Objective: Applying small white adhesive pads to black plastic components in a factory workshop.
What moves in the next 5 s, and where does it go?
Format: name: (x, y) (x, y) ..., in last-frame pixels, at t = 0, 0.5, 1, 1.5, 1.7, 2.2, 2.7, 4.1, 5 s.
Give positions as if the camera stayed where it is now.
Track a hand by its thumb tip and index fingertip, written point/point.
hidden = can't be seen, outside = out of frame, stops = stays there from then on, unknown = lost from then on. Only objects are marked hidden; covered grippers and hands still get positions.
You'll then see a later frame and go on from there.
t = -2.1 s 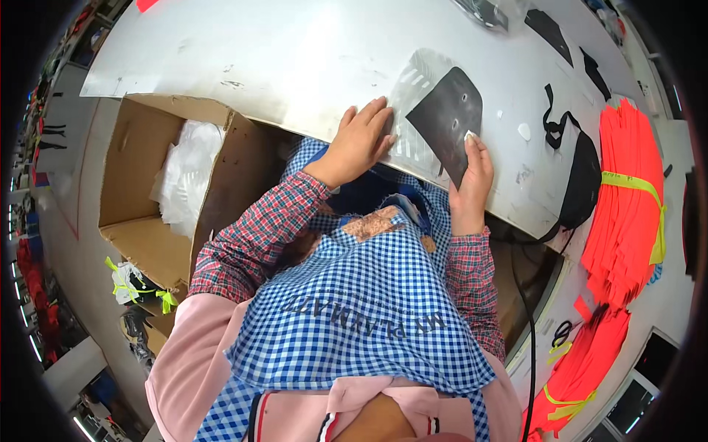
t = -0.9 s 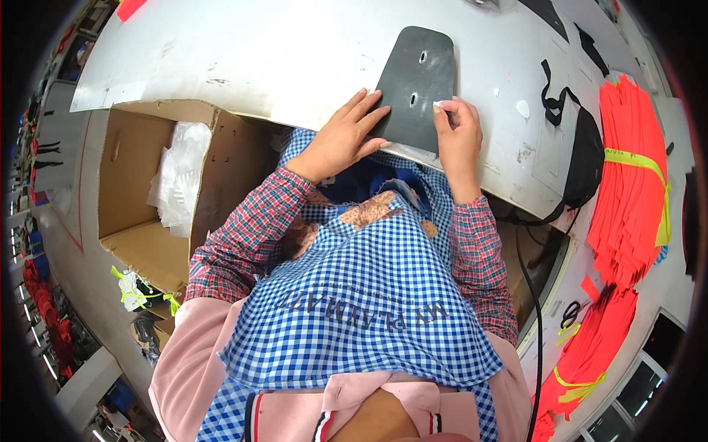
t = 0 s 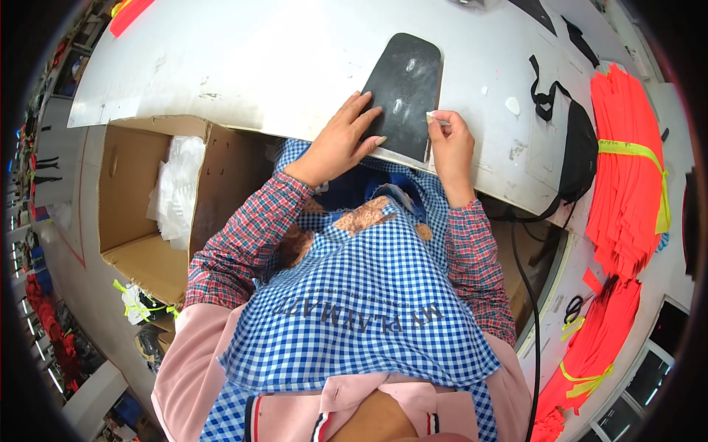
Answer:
black plastic template with two slots: (404, 95) (402, 93) (406, 92) (406, 92) (406, 92) (406, 92) (406, 92) (406, 92) (468, 84)
small white chalk piece: (430, 114) (431, 110) (436, 107) (418, 104) (410, 102) (401, 102) (402, 106) (432, 69) (484, 87)
left hand: (378, 140)/(379, 109) (381, 141)/(380, 112) (387, 110)/(388, 84) (386, 112)/(394, 89) (384, 112)/(394, 89) unknown
right hand: (431, 120)/(433, 118) (432, 117)/(434, 114) (437, 109)/(437, 106) (420, 102)/(418, 102) (412, 102)/(412, 103) (405, 103)/(409, 105) (404, 105)/(409, 108) (430, 70)/(435, 72) (481, 89)/(477, 88)

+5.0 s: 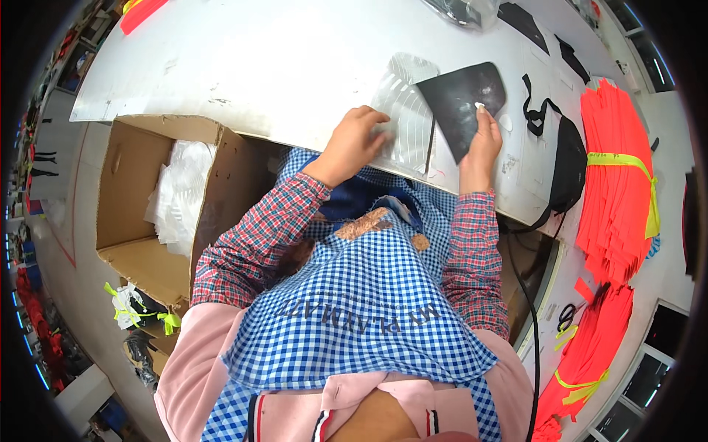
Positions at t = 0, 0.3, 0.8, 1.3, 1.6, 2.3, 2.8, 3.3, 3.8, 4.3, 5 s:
black plastic template with two slots: (465, 103) (475, 127) (428, 163) (443, 129) (441, 129) (435, 127) (433, 123) (428, 128) (424, 128) (423, 130) (411, 113)
small white chalk piece: (479, 106) hidden hidden hidden hidden hidden (440, 136) (435, 137) (434, 137) (434, 136) (420, 109)
translucent patterned plastic sheet: (405, 113) (408, 113) (395, 119) (398, 118) (366, 63) (167, 186) (194, 175) hidden hidden hidden hidden
translucent patterned plastic sheet: hidden hidden hidden hidden (397, 112) (397, 112) (396, 123) (403, 115) (398, 117) (397, 104) (386, 82)
left hand: (383, 137)/(385, 118) (390, 138)/(392, 127) (386, 128)/(389, 124) (394, 155)/(396, 139) (323, 65)/(328, 65) (184, 201)/(185, 200) (174, 149)/(169, 138) (370, 152)/(384, 128) (386, 139)/(389, 103) (368, 145)/(382, 121) (367, 126)/(369, 102)
right hand: (476, 108)/(472, 106) (481, 136)/(475, 133) (434, 140)/(425, 138) (449, 140)/(440, 136) (444, 142)/(440, 141) (449, 142)/(435, 133) (443, 140)/(432, 134) (439, 140)/(427, 133) (439, 138)/(427, 132) (439, 138)/(428, 133) (422, 110)/(423, 111)

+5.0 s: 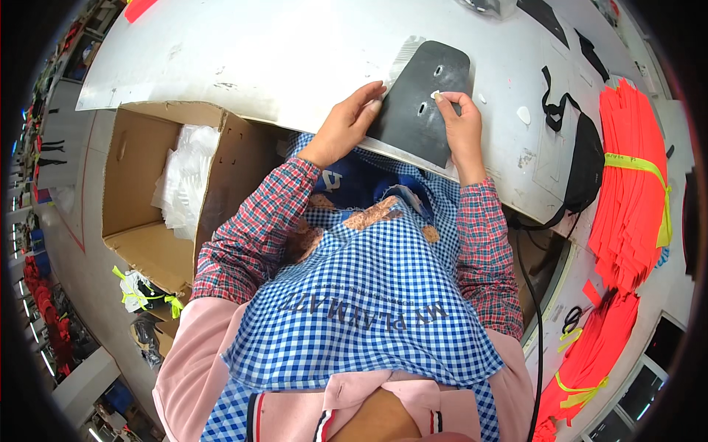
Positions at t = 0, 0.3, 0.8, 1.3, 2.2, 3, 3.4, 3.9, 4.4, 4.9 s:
small white chalk piece: (435, 95) (427, 94) (443, 90) (442, 90) (436, 95) (415, 105) (415, 104) (417, 103) (430, 61) (428, 64)
left hand: (379, 111)/(382, 87) (394, 141)/(391, 103) (395, 147)/(392, 106) (394, 147)/(389, 106) (402, 110)/(412, 88) stops
right hand: (438, 96)/(438, 98) (429, 96)/(433, 98) (444, 93)/(449, 93) (442, 92)/(446, 94) (439, 97)/(441, 100) (419, 105)/(423, 109) unknown

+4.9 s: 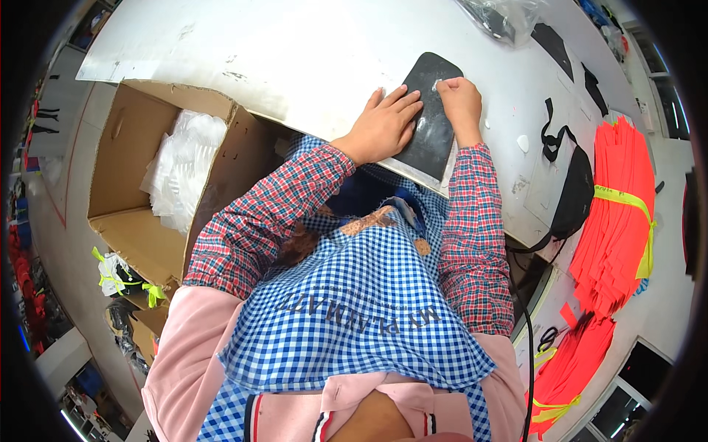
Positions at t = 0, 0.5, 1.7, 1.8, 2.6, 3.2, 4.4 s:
black plastic template with two slots: (430, 112) (430, 112) (480, 139) (478, 139) (464, 129) (450, 123) (443, 122)
small white chalk piece: (437, 83) (447, 98) hidden hidden hidden (460, 128) (458, 127)
translucent patterned plastic sheet: hidden hidden (430, 121) (429, 121) (415, 131) (114, 126) (186, 172)
left hand: (411, 125)/(420, 103) (409, 124)/(419, 102) (400, 162)/(410, 142) (399, 165)/(410, 146) (386, 121)/(387, 115) (82, 155)/(79, 154) (301, 202)/(295, 186)
right hand: (439, 82)/(445, 87) (448, 102)/(452, 105) (484, 142)/(480, 142) (482, 141)/(479, 143) (473, 133)/(468, 131) (463, 132)/(453, 125) (462, 130)/(449, 124)

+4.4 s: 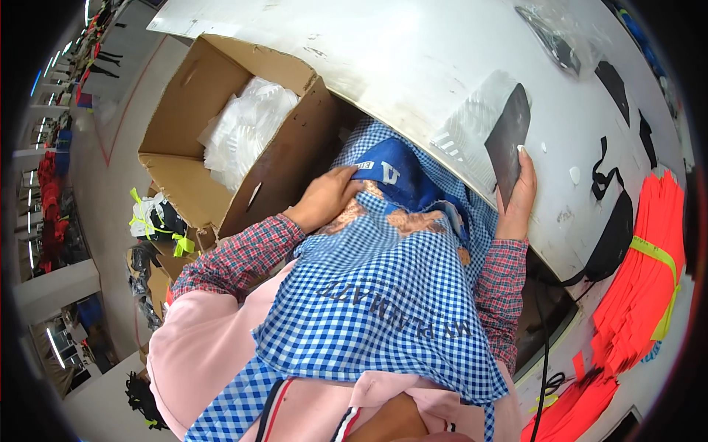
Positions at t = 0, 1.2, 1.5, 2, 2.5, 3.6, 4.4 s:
black plastic template with two slots: (509, 138) (509, 140) (519, 117) (499, 138) (498, 134) (486, 126) (487, 126)
small white chalk piece: (520, 147) (521, 149) (521, 151) (507, 148) (498, 141) stops
left hand: (357, 185)/(354, 169) (146, 58)/(440, 278) (180, 32)/(486, 214) (517, 137)/(519, 126) (460, 169)/(470, 126) (429, 159)/(449, 131) (429, 155)/(450, 131)
right hand: (524, 150)/(513, 143) (524, 152)/(512, 146) (524, 154)/(513, 148) (512, 153)/(504, 150) (500, 143)/(499, 144) (491, 142)/(496, 146) (492, 145)/(500, 149)

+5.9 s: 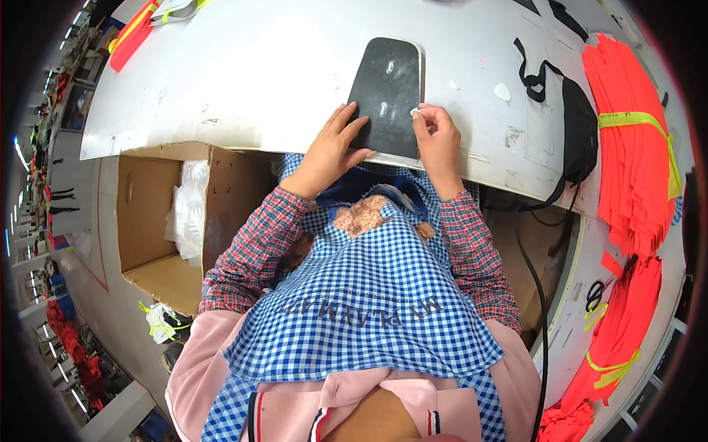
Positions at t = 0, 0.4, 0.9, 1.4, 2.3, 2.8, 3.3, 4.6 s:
black plastic template with two slots: (387, 96) (387, 96) (390, 94) (390, 95) (388, 92) (393, 89) (416, 85) (389, 94)
small white chalk piece: (415, 112) (414, 113) (414, 113) (413, 114) (410, 106) (408, 101) (435, 95) (417, 104)
left hand: (369, 154)/(365, 119) (373, 128)/(366, 98) (375, 124)/(373, 97) (380, 132)/(373, 100) unknown
right hand: (415, 114)/(419, 116) (415, 116)/(419, 113) (415, 116)/(420, 113) (413, 119)/(418, 111) (412, 108)/(417, 109) (410, 104)/(414, 106) (435, 98)/(437, 101) (419, 109)/(423, 108)

